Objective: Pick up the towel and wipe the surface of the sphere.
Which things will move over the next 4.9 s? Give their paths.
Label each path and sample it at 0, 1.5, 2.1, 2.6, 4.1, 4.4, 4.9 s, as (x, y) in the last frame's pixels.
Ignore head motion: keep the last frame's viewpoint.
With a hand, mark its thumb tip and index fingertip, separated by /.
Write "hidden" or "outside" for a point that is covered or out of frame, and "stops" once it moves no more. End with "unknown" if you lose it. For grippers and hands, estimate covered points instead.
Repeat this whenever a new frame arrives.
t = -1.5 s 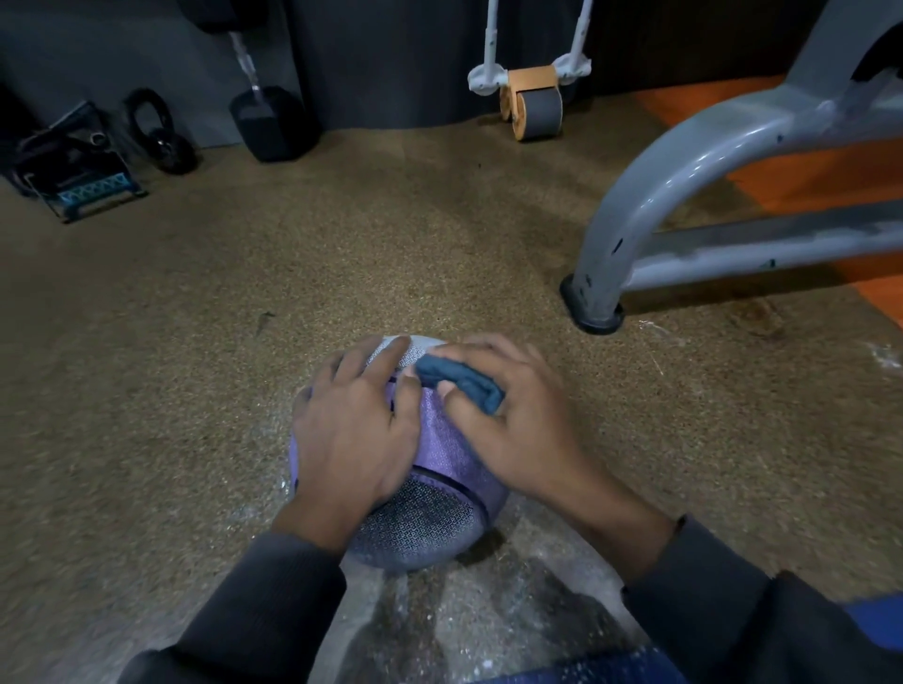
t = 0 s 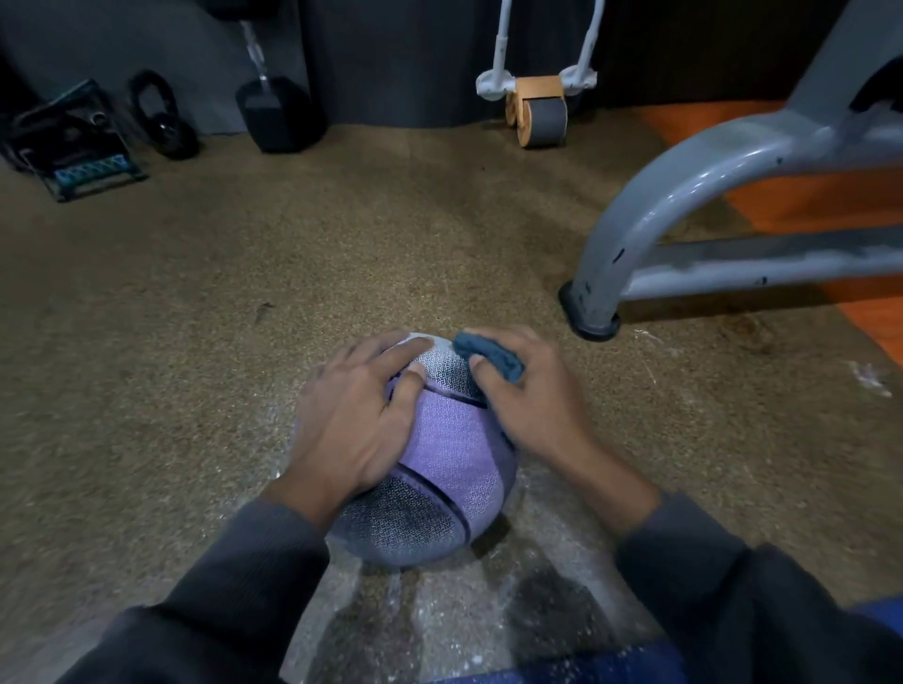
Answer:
blue towel: (490, 354) (445, 349) (442, 361) (471, 357) (462, 350) (457, 339) (437, 357)
left hand: (416, 363)/(433, 337) (397, 352)/(400, 334) (397, 356)/(399, 335) (417, 366)/(424, 335) (398, 344)/(410, 332) (408, 349)/(421, 330) (398, 345)/(414, 329)
right hand: (472, 356)/(456, 331) (432, 345)/(418, 324) (431, 358)/(416, 332) (454, 356)/(440, 333) (445, 353)/(436, 329) (445, 340)/(438, 327) (428, 357)/(426, 334)

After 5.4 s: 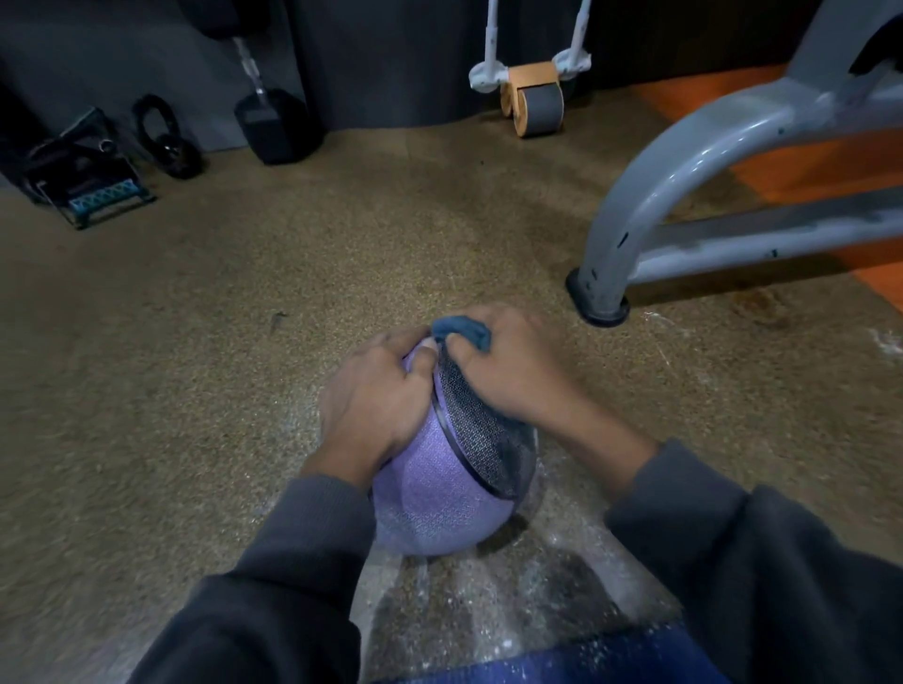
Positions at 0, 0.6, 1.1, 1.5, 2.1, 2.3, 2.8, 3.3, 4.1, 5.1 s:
purple and grey medicine ball: (435, 443) (426, 444) (427, 449) (421, 455) (426, 452) (426, 453) (423, 455) (419, 452) (416, 448) (409, 453)
blue towel: (463, 330) (443, 332) (453, 336) (446, 359) (471, 329) (476, 337) (469, 366) (456, 393) (480, 369) (501, 354)
left hand: (429, 337)/(433, 322) (408, 334)/(421, 321) (412, 347)/(423, 327) (408, 354)/(421, 333) (411, 351)/(418, 332) (412, 352)/(421, 332) (416, 354)/(411, 330) (402, 351)/(406, 321) (416, 350)/(422, 329) (401, 360)/(404, 335)
right hand: (452, 335)/(435, 324) (431, 333)/(419, 319) (443, 344)/(426, 328) (432, 365)/(419, 337) (456, 337)/(445, 321) (463, 347)/(448, 328) (456, 371)/(444, 342) (441, 395)/(432, 356) (466, 368)/(453, 340) (491, 352)/(476, 338)

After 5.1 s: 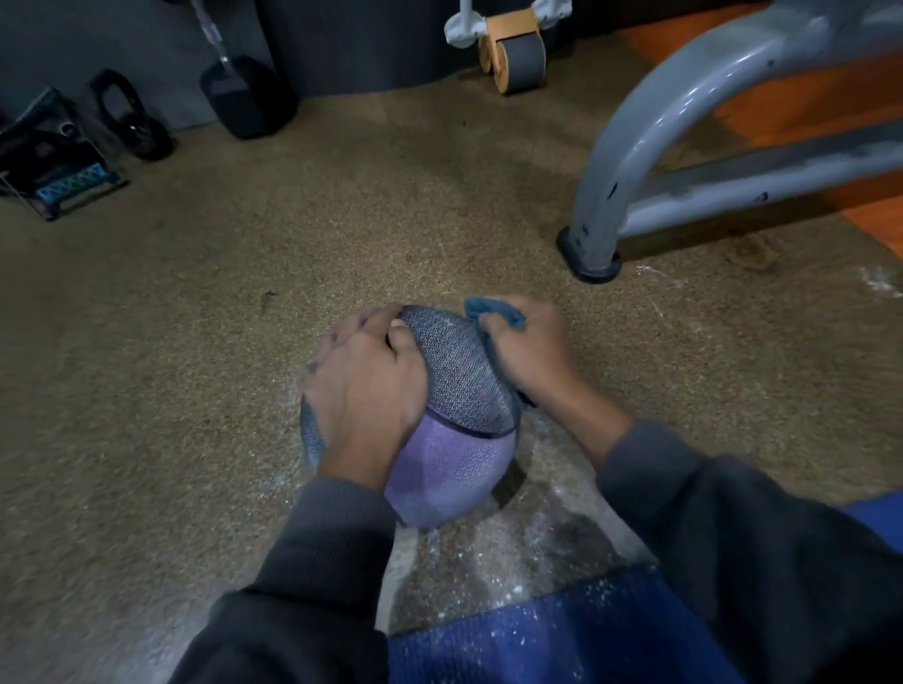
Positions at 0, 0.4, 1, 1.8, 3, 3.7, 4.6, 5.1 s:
purple and grey medicine ball: (411, 416) (412, 414) (408, 412) (402, 418) (409, 426) (411, 432) (412, 438) (399, 434)
blue towel: (495, 313) (504, 320) (465, 361) (484, 326) (420, 355) (423, 311) (458, 317) (438, 336)
left hand: (395, 323)/(397, 300) (392, 317)/(395, 298) (379, 310)/(384, 294) (353, 322)/(370, 303) (365, 328)/(387, 308) (370, 330)/(388, 314) (380, 342)/(402, 325) (371, 340)/(386, 321)
right hand: (485, 311)/(469, 299) (495, 316)/(480, 305) (451, 359)/(443, 320) (466, 326)/(454, 309) (407, 353)/(388, 326) (411, 320)/(396, 305) (439, 327)/(419, 310) (419, 323)/(393, 315)

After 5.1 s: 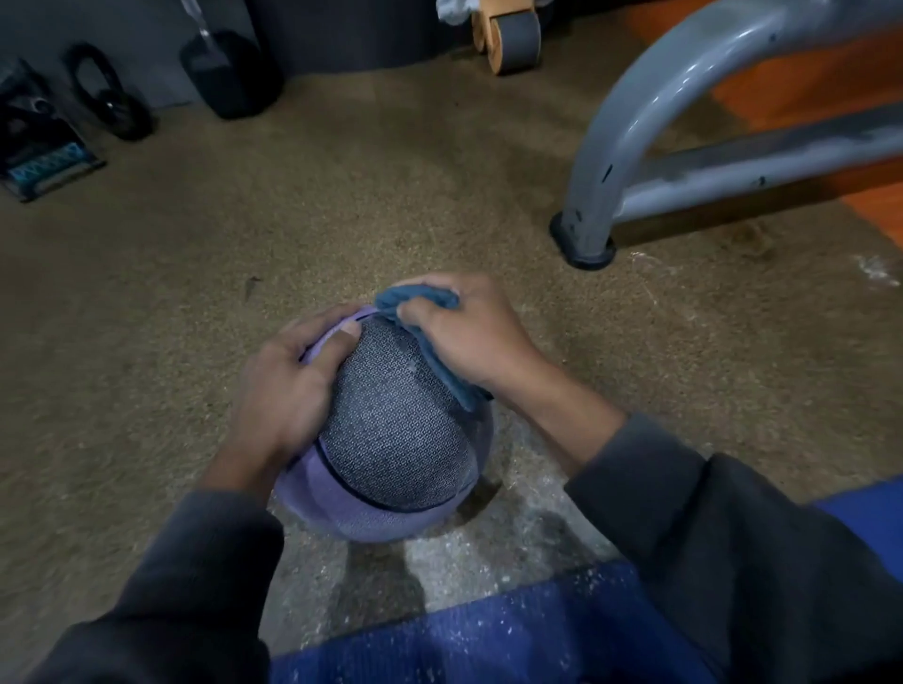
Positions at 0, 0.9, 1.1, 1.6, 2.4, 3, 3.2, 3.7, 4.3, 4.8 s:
purple and grey medicine ball: (382, 423) (385, 419) (392, 416) (395, 409) (379, 412) (384, 411) (383, 412) (383, 414) (424, 450) (399, 437)
blue towel: (423, 322) (442, 326) (487, 338) (481, 310) (485, 342) (480, 339) (463, 344) (501, 417) (520, 372) (461, 362)
left hand: (353, 325)/(369, 306) (356, 311)/(368, 296) (356, 308)/(372, 293) (364, 295)/(370, 283) (331, 307)/(345, 292) (336, 304)/(345, 291) (335, 306)/(347, 295) (341, 307)/(337, 309) (336, 375)/(320, 348) (390, 327)/(380, 317)
right hand: (403, 307)/(375, 299) (418, 335)/(399, 305) (468, 324)/(454, 309) (461, 316)/(440, 298) (466, 329)/(452, 308) (459, 337)/(447, 310) (447, 350)/(434, 316) (492, 370)/(468, 380) (489, 336)/(483, 325) (443, 402)/(449, 314)

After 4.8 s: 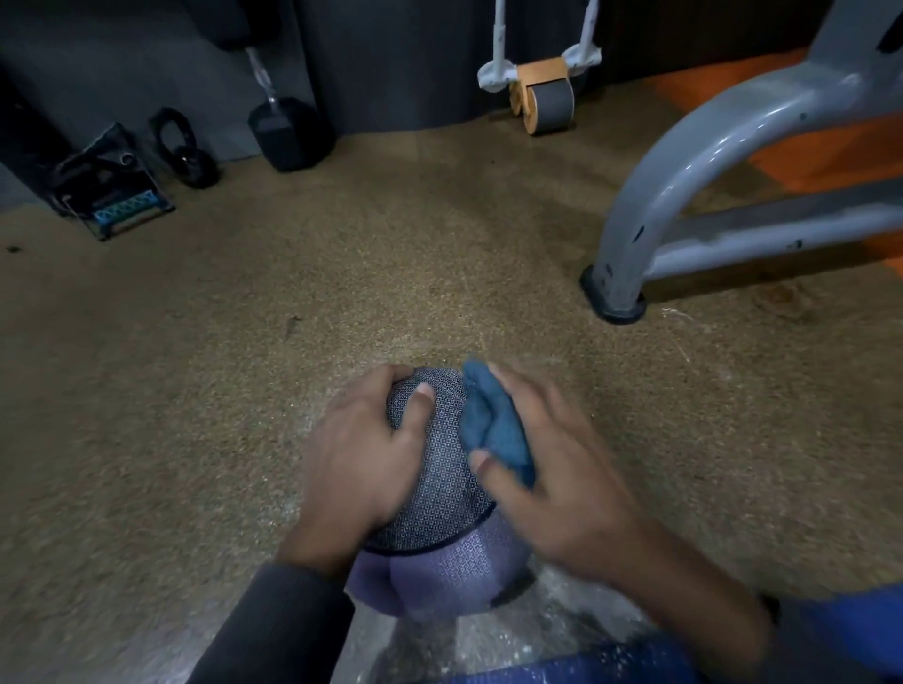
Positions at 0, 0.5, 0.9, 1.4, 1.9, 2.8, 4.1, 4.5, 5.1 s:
purple and grey medicine ball: (426, 489) (428, 486) (428, 489) (419, 486) (411, 489) (422, 503) (450, 508) (416, 499) (400, 514)
blue towel: (492, 420) (514, 407) (519, 406) (481, 463) (464, 440) (484, 425) (520, 399) (509, 407) (442, 437)
left hand: (424, 381)/(415, 369) (425, 375)/(409, 352) (421, 374)/(412, 355) (426, 366)/(394, 357) (430, 378)/(399, 357) (423, 400)/(395, 367) (454, 417)/(451, 378) (429, 377)/(410, 359) (388, 402)/(399, 378)
right hand: (474, 460)/(482, 371) (492, 391)/(497, 364) (507, 384)/(509, 378) (431, 500)/(483, 396) (444, 446)/(458, 392) (460, 419)/(464, 388) (493, 384)/(500, 403) (488, 395)/(489, 392) (420, 443)/(425, 390)

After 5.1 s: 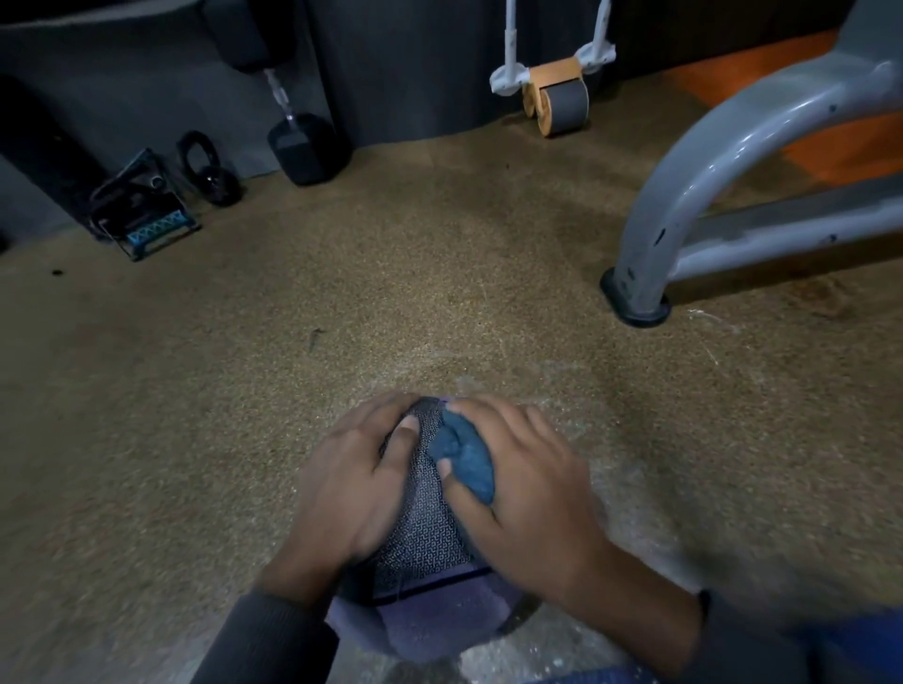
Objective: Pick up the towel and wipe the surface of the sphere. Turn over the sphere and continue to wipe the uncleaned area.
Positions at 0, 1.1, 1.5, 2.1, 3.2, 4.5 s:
purple and grey medicine ball: (426, 529) (432, 524) (408, 527) (415, 514) (401, 521) (435, 494)
blue towel: (466, 453) (504, 403) (495, 424) (491, 455) (509, 439) (554, 444)
left hand: (411, 419)/(421, 392) (420, 418)/(418, 390) (376, 429)/(394, 404) (425, 396)/(403, 380) (416, 409)/(396, 385) (353, 452)/(348, 418)
right hand: (444, 460)/(447, 406) (484, 390)/(491, 408) (475, 416)/(476, 398) (468, 453)/(482, 411) (505, 415)/(494, 438) (544, 418)/(528, 423)

